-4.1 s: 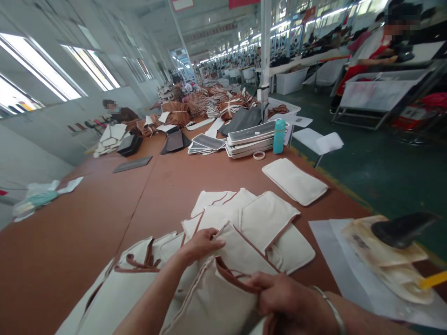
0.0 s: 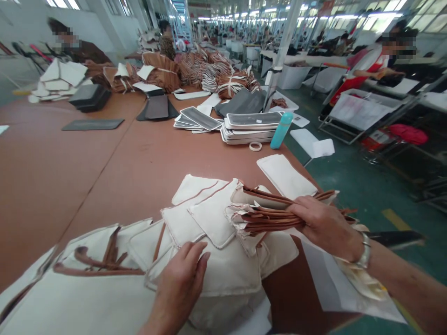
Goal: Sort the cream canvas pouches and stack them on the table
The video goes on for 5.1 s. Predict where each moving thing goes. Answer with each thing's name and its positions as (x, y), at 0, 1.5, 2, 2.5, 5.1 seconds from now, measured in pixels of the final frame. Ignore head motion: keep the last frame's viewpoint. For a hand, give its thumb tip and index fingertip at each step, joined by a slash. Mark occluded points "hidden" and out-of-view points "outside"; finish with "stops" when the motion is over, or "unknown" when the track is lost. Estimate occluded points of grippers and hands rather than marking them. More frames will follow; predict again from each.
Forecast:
bunch of cream canvas pouches: (279, 216) (256, 159) (238, 162) (238, 162) hidden
bunch of cream canvas pouches: (215, 216) (215, 216) (244, 212) (249, 214) (248, 166)
left hand: (207, 258)/(209, 247) (208, 233)/(206, 223) (206, 230)/(206, 220) (207, 234)/(206, 223) (218, 283)/(221, 280)
right hand: (303, 221)/(291, 219) (250, 152)/(247, 148) (254, 219)/(234, 197) (273, 209)/(266, 212) (228, 145)/(224, 139)

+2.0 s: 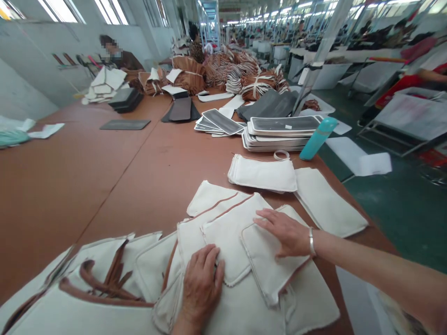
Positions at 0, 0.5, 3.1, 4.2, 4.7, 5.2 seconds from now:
bunch of cream canvas pouches: (274, 256) (282, 262) (275, 184) (272, 191) stops
bunch of cream canvas pouches: hidden hidden (230, 296) outside outside (205, 300)
left hand: (220, 263)/(220, 249) (221, 271)/(220, 255) outside outside outside outside
right hand: (282, 256)/(257, 221) (312, 251)/(300, 253) (256, 158)/(251, 150) outside outside outside

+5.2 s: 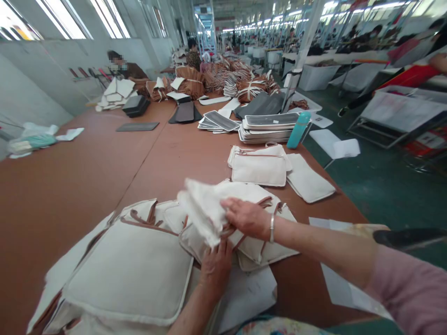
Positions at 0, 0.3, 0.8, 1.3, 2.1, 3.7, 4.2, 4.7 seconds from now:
bunch of cream canvas pouches: (213, 212) (218, 217) (247, 207) (250, 198) (263, 215) (265, 159) (267, 162) (267, 162)
bunch of cream canvas pouches: hidden hidden hidden hidden (212, 220) (234, 205) (203, 202) (141, 195)
cream canvas pouches: hidden hidden hidden hidden hidden hidden (220, 210) (212, 220)
left hand: (223, 252)/(233, 240) (224, 238)/(230, 228) (255, 248)/(263, 238) (242, 220)/(247, 210) (194, 216)/(186, 218) (225, 190)/(219, 195) unknown
right hand: (233, 222)/(230, 221) (236, 235)/(226, 224) (258, 208)/(249, 207) unknown

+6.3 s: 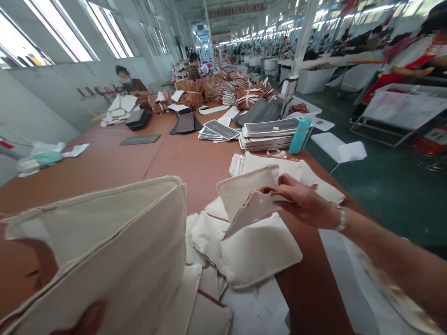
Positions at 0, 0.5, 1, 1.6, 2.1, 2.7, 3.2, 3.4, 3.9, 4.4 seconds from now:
bunch of cream canvas pouches: hidden hidden (172, 271) (251, 283) (279, 190) (282, 191) (283, 202) stops
cream canvas pouches: (249, 197) (259, 263) (265, 272) hidden hidden hidden hidden hidden hidden hidden
bunch of cream canvas pouches: hidden hidden (226, 227) (226, 227) (237, 240) (245, 225) (249, 200) (256, 237) (211, 267) hidden
cream canvas pouch: hidden hidden hidden hidden hidden hidden (152, 320) (152, 320) (152, 320) (129, 309)
right hand: (279, 207)/(273, 201) (255, 250)/(234, 230) (263, 255)/(256, 249) (287, 254)/(287, 262) (270, 186)/(264, 165) (270, 186)/(265, 167) (244, 198)/(243, 199) (242, 207)/(235, 207) (199, 245)/(202, 247) unknown

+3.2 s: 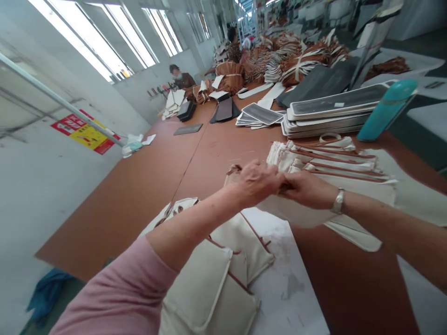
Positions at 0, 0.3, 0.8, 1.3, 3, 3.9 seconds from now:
bunch of cream canvas pouches: (286, 200) (291, 249) (240, 254) hidden outside outside
cream canvas pouch: (196, 279) (196, 279) (196, 279) (177, 264) (201, 300) (253, 216)
left hand: (273, 186)/(272, 178) (195, 197)/(188, 186) (152, 277)/(139, 274) (132, 269)/(130, 262) (178, 285)/(173, 262) (231, 234)/(230, 232)
right hand: (280, 198)/(279, 198) (275, 210)/(268, 207) (230, 232)/(233, 234) unknown

